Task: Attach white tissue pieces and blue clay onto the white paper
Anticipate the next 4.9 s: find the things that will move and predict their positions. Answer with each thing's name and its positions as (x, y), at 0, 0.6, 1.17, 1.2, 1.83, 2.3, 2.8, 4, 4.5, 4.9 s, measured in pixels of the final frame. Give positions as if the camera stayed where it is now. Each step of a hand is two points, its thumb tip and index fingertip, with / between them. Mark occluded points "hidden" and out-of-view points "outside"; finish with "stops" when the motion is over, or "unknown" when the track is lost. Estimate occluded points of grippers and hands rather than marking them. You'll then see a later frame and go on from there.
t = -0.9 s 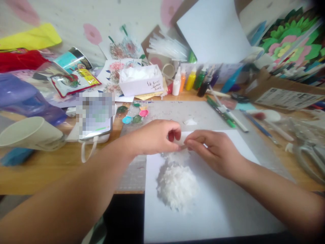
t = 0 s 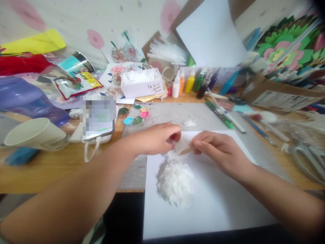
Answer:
thin wooden stick tool: (196, 146) (193, 141) (193, 145) (193, 146) (199, 122) (188, 154) (199, 146) (190, 154) (197, 150) (192, 144)
small white tissue piece: (189, 123) (189, 123) (189, 123) (189, 123) (187, 123) (178, 146) (182, 145) (178, 150) stops
right hand: (193, 142)/(196, 154) (193, 137)/(191, 145) (194, 141)/(193, 150) (194, 143)/(193, 152) (193, 126)/(192, 126) (186, 150)/(181, 156) (190, 149)/(185, 149) (186, 153)/(177, 152) (191, 150)/(179, 148) (190, 139)/(192, 149)

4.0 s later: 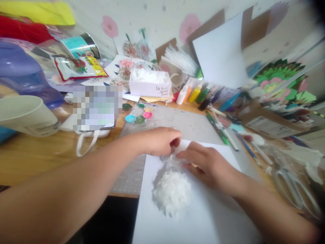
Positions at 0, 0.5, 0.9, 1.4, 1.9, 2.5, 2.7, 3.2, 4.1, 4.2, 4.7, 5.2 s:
thin wooden stick tool: (192, 164) (202, 161) (199, 155) (201, 157) (193, 160) (246, 151) outside outside (203, 165) (199, 163) (199, 165) (197, 167)
left hand: (168, 151)/(175, 149) (171, 152)/(175, 148) (171, 152)/(175, 149) (172, 152)/(174, 148) (173, 155)/(175, 149) (175, 139)/(174, 140) (176, 143)/(177, 145) (172, 164)/(174, 159) (166, 155)/(167, 157) (167, 154)/(167, 157) (169, 160)/(167, 159) (168, 158)/(166, 158)
right hand: (187, 162)/(178, 160) (195, 160)/(183, 157) (198, 150)/(197, 160) (195, 154)/(194, 163) (186, 159)/(184, 163) (258, 140)/(244, 155) outside outside (200, 160)/(191, 164) (197, 162)/(188, 164) (196, 165)/(188, 167) (194, 167)/(185, 171)

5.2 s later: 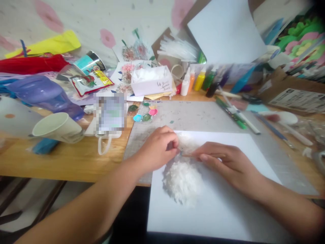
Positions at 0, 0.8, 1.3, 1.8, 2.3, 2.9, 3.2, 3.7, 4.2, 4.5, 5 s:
thin wooden stick tool: (204, 155) hidden hidden hidden hidden (210, 134) (221, 144) (197, 146) (236, 137) (207, 162) (203, 165)
small white tissue piece: hidden hidden hidden (161, 73) (190, 125) (187, 139) (184, 142) (184, 141) (185, 146) stops
right hand: (201, 155)/(193, 160) (192, 110)/(187, 124) (161, 79)/(163, 76) (157, 67)/(159, 63) (190, 129)/(200, 135) (191, 142)/(196, 145) (216, 142)/(205, 145) (189, 150)/(204, 158) (228, 130)/(211, 146) (197, 165)/(193, 164) (193, 164)/(189, 163)

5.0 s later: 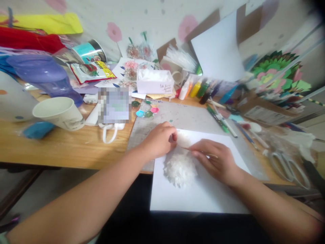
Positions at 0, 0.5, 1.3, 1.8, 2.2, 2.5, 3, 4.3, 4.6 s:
thin wooden stick tool: (201, 153) (198, 151) (225, 139) (221, 153) (204, 144) (203, 145) (206, 154) (207, 140) (201, 135)
left hand: (174, 144)/(175, 142) (174, 143)/(174, 142) (176, 141)/(179, 141) (175, 147)/(178, 145) (175, 151)/(177, 151) (173, 152)/(181, 147) stops
right hand: (193, 153)/(189, 152) (190, 151)/(186, 150) (226, 130)/(220, 149) (219, 151)/(210, 151) (202, 146)/(195, 146) (200, 148)/(193, 145) (201, 154)/(194, 151) (201, 139)/(197, 141) (194, 132)/(191, 141)

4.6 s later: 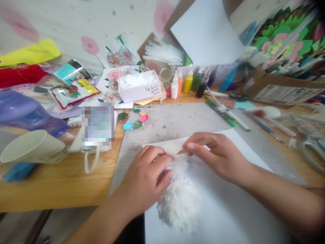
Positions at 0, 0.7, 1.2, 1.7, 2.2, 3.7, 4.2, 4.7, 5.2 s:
thin wooden stick tool: (196, 146) (184, 150) (183, 151) (173, 145) (183, 146) hidden (245, 225) (198, 190) (190, 186)
left hand: (166, 169)/(174, 163) (163, 166)/(170, 162) (158, 164)/(167, 163) (161, 164)/(166, 159) (161, 163)/(167, 153) (167, 173)/(175, 172) (170, 173)/(172, 174) (167, 169)/(171, 171) (166, 172)/(172, 173)
right hand: (186, 144)/(185, 155) (179, 150)/(179, 159) (174, 150)/(175, 159) (166, 145)/(172, 157) (178, 141)/(180, 154) unknown

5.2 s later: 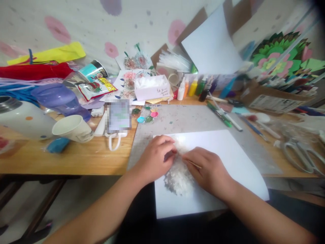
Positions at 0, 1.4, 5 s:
white paper sheet with tissue design: (206, 172) (202, 158) (197, 142)
left hand: (172, 155)/(176, 155) (167, 124)/(166, 120) unknown
right hand: (187, 159)/(182, 163) (256, 181)/(244, 174) unknown

